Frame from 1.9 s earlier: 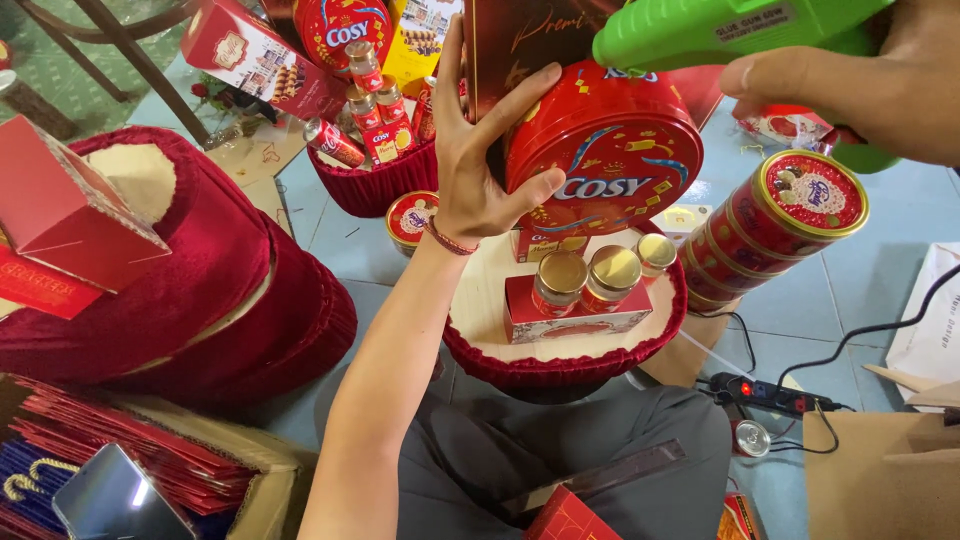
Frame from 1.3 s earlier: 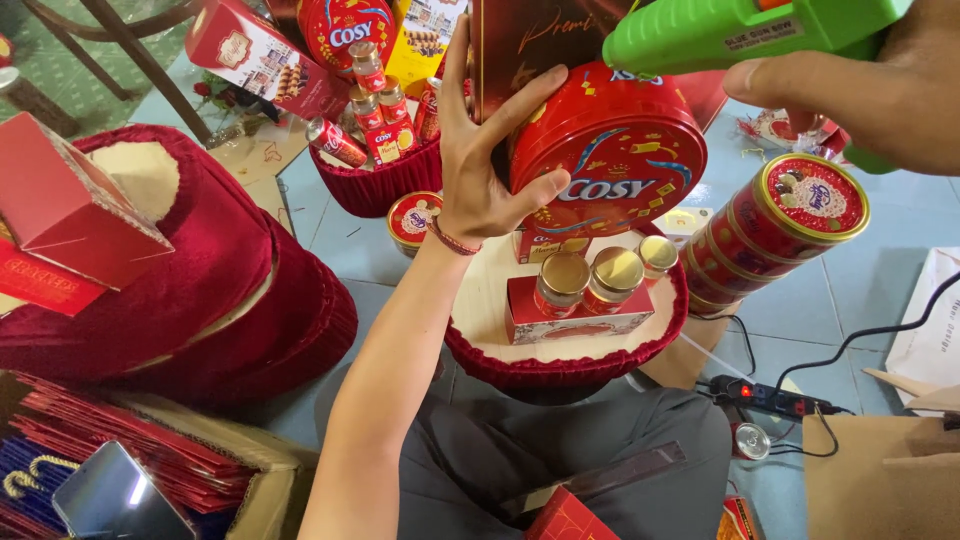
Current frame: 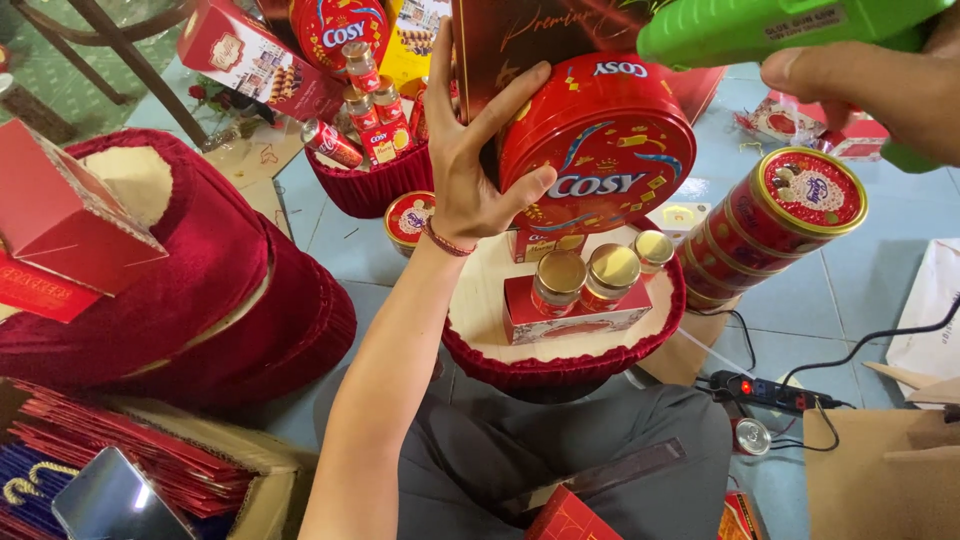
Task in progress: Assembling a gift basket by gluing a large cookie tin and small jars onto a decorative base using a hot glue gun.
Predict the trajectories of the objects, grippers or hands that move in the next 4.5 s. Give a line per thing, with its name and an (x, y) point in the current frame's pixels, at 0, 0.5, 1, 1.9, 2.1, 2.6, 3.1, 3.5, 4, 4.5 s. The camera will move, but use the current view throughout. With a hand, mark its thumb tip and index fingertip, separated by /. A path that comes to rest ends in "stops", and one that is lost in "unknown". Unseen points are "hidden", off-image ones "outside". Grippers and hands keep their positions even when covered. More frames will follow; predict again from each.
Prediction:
green hot glue gun: (802, 30) (739, 235) (713, 316) (734, 346) (792, 355) (788, 318) stops
teal hot glue gun: hidden hidden hidden (647, 302) (647, 302) (645, 299) (643, 297) (678, 288) (857, 251) (832, 34)
round red Cosy cookie tin: (597, 147) (602, 147) (604, 151) (588, 148) (593, 147) (589, 152) (572, 146) (593, 149) (603, 150) (586, 161)
dark red Premium Biscuits box: (547, 30) (530, 64) (533, 55) (646, 72) (648, 69) (624, 51) (628, 44) (635, 43) (598, 17) (571, 22)
left hand: (558, 172)/(542, 76) (565, 178)/(547, 80) (550, 182)/(546, 73) (526, 181)/(547, 84) (531, 178)/(554, 84) (536, 186)/(541, 88) (516, 179)/(525, 82) (534, 178)/(546, 82) (553, 182)/(535, 76) (544, 189)/(527, 88)

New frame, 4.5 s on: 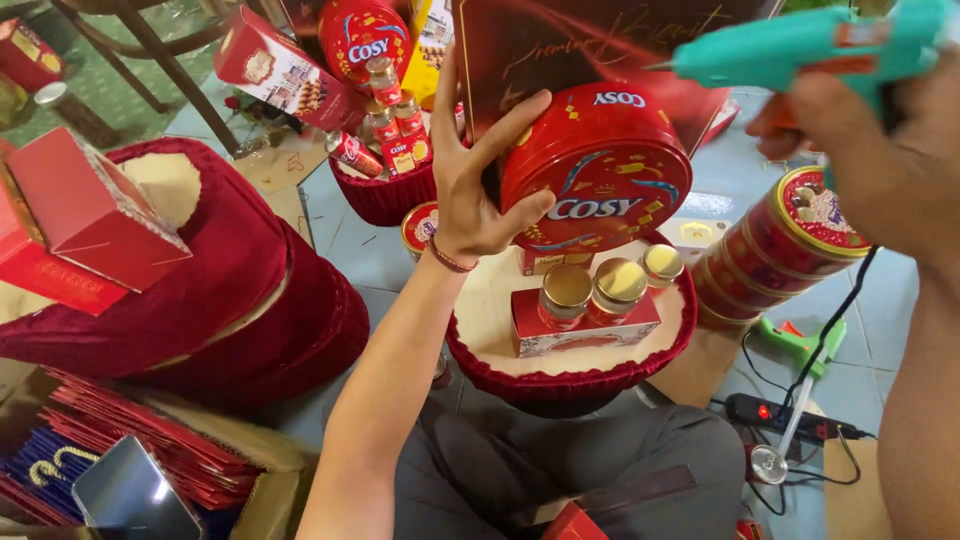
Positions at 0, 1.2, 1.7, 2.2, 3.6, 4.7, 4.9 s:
teal hot glue gun: (825, 57) (676, 38) (686, 39) (687, 38) (711, 37) (723, 34) (728, 37)
dark red Premium Biscuits box: (585, 45) (544, 43) (550, 40) (548, 39) (562, 37) (568, 36) (572, 38)
right hand: (814, 89)/(802, 61) (663, 67)/(716, 63) (673, 72)/(722, 77) (675, 75)/(742, 85) (702, 76)/(735, 71) (707, 79)/(742, 64) (717, 78)/(736, 83)

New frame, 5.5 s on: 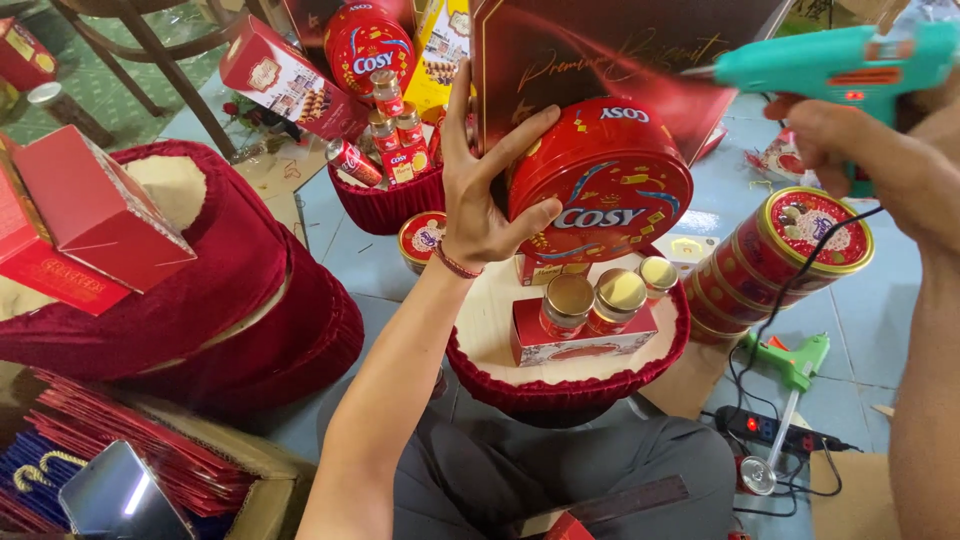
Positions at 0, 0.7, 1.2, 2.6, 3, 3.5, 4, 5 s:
teal hot glue gun: (840, 72) (831, 113) (837, 136) (811, 189) (816, 191) (802, 192) (790, 195) (839, 186)
round red Cosy cookie tin: (600, 180) (609, 179) (608, 175) (617, 178) (619, 179) (612, 178) (614, 177) (620, 171)
dark red Premium Biscuits box: (603, 52) (625, 56) (622, 50) (644, 55) (647, 55) (639, 55) stops
left hand: (563, 202)/(551, 115) (572, 200)/(559, 117) (570, 192)/(531, 100) (568, 189)/(557, 116) (570, 190)/(555, 114) (561, 189)/(538, 115) (582, 201)/(527, 113) (586, 188)/(549, 111)
right hand: (804, 108)/(795, 100) (741, 159)/(783, 121) (770, 147)/(789, 137) (696, 207)/(790, 130) (703, 210)/(772, 168) (683, 214)/(761, 161) (667, 213)/(775, 140) (777, 182)/(804, 170)

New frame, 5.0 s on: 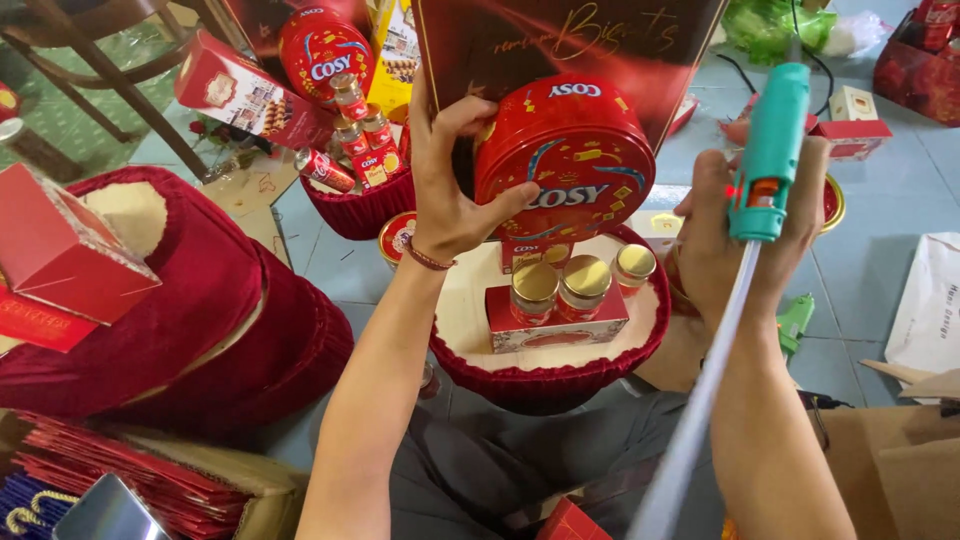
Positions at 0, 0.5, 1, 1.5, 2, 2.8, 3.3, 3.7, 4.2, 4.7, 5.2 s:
teal hot glue gun: (773, 154) (736, 165) (715, 170) (706, 166) (687, 198) (685, 92) (641, 62) (614, 43) (630, 36) (644, 35) (656, 35)
dark red Premium Biscuits box: (566, 42) (566, 65) (526, 77) (487, 88) (557, 57) (552, 43) (485, 56) (487, 61) (494, 54) (504, 52) (511, 51)
right hand: (713, 156)/(738, 141) (674, 170)/(726, 173) (653, 172)/(707, 180) (640, 180)/(693, 180) (625, 207)/(677, 201) (650, 127)/(665, 114) unknown

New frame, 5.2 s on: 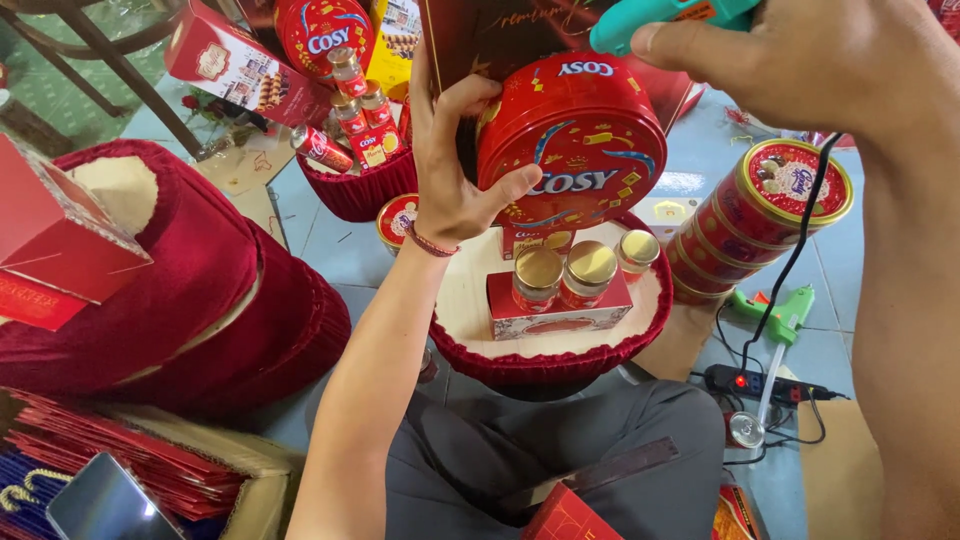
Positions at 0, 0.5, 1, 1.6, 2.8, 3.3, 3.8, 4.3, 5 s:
teal hot glue gun: (675, 17) (695, 15) (730, 15) (765, 84) hidden hidden hidden hidden hidden
dark red Premium Biscuits box: (525, 30) (534, 27) (557, 20) (578, 21) (577, 30) (585, 38) (583, 33) (583, 31) (565, 42)
left hand: (539, 164)/(494, 85) (538, 165)/(487, 80) (544, 165)/(493, 82) (547, 158)/(503, 83) (551, 162)/(505, 84) (551, 171)/(503, 89) (543, 170)/(494, 86) (542, 172)/(495, 90) (542, 196)/(421, 87)
right hand: (654, 30)/(715, 14) (674, 31)/(737, 31) (700, 46)/(738, 62) (725, 109)/(729, 126) (642, 293)/(649, 268) (730, 238)/(728, 227) (699, 172)/(696, 8) (649, 156)/(698, 22) (642, 155)/(693, 31)

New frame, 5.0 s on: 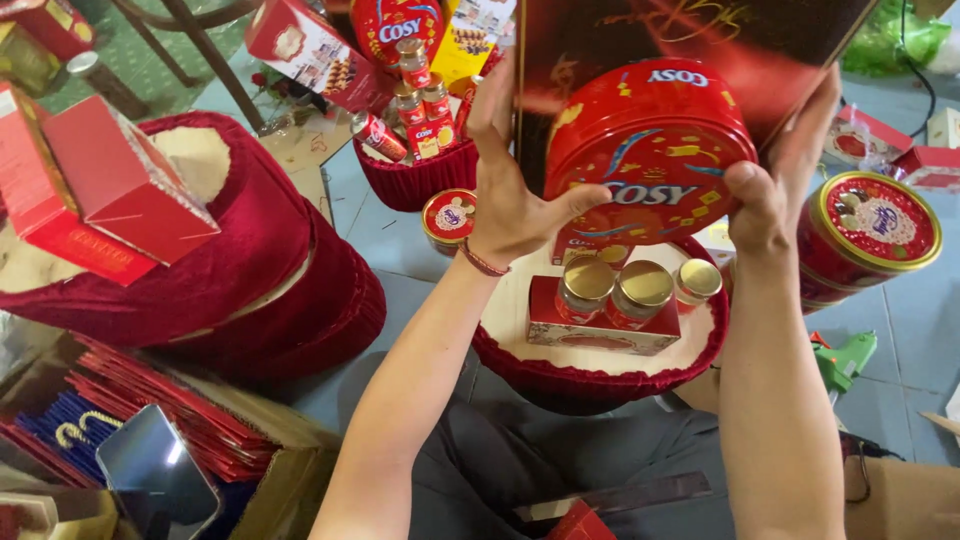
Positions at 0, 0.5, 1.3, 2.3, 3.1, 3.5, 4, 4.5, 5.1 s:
small gold-lidded jar: (694, 285) (694, 285) (694, 285) (691, 269) (745, 260) (638, 250) (632, 243) stops
dark red Premium Biscuits box: (667, 37) (688, 22) (680, 31) (655, 43) (638, 60) (632, 54) (637, 55) (633, 55) (621, 54)
left hand: (615, 196)/(509, 73) (583, 235)/(542, 139) (589, 241)/(512, 124) (585, 236)/(505, 131) (581, 231)/(507, 142) (581, 229)/(506, 144) (581, 228)/(508, 144) stops
right hand: (732, 165)/(811, 36) (729, 166)/(819, 38) (668, 246)/(787, 88) (698, 269)/(712, 225) (716, 289)/(791, 228) (619, 283)/(674, 209) (610, 278)/(677, 219) (616, 276)/(680, 227) (618, 274)/(665, 225)

